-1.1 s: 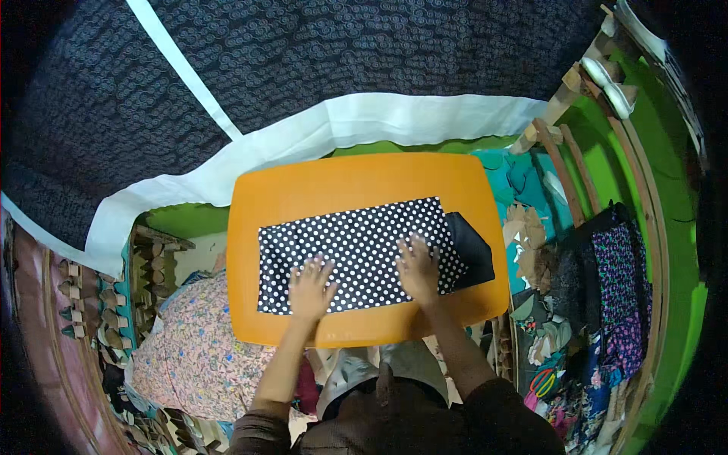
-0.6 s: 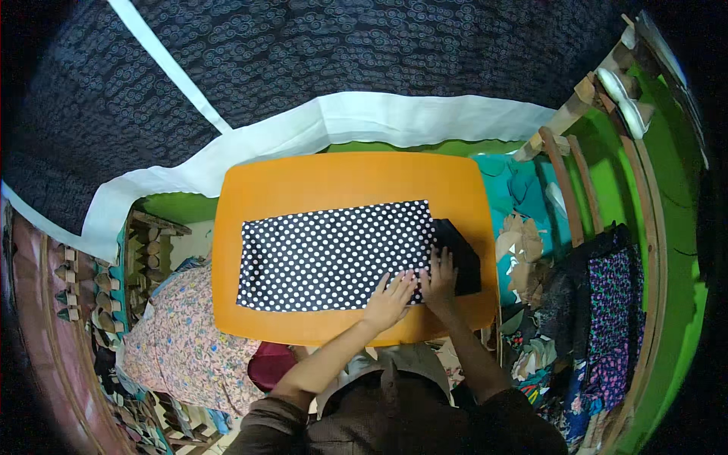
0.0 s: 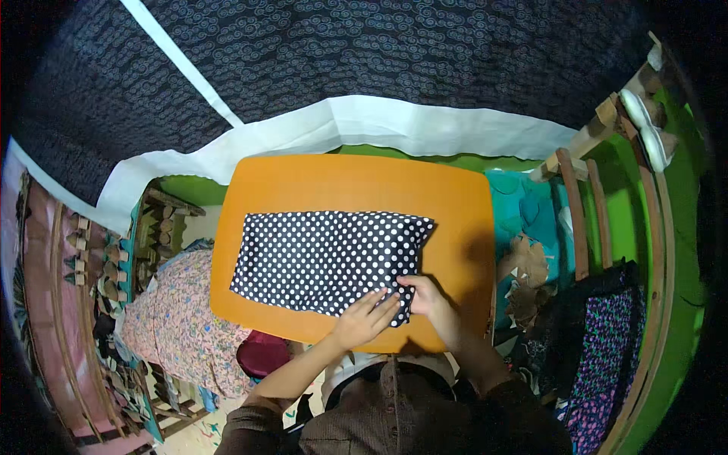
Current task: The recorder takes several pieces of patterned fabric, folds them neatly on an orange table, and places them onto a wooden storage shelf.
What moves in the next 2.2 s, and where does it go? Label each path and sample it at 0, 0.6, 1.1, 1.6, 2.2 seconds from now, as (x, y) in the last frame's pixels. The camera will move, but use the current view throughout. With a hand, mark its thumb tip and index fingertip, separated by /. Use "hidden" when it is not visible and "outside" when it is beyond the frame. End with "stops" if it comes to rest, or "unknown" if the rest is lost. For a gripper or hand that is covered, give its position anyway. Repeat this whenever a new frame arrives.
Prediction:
black and white polka dot fabric: (332, 262) (331, 260) (323, 273) (315, 256) (273, 225)
left hand: (384, 319)/(395, 303) (388, 319)/(401, 306) (320, 310)/(301, 303) (283, 285)/(287, 277) (260, 285)/(248, 273)
right hand: (397, 279)/(387, 280) (424, 262)/(432, 252) (346, 229)/(349, 214) (306, 223)/(305, 220) (327, 242)/(328, 219)

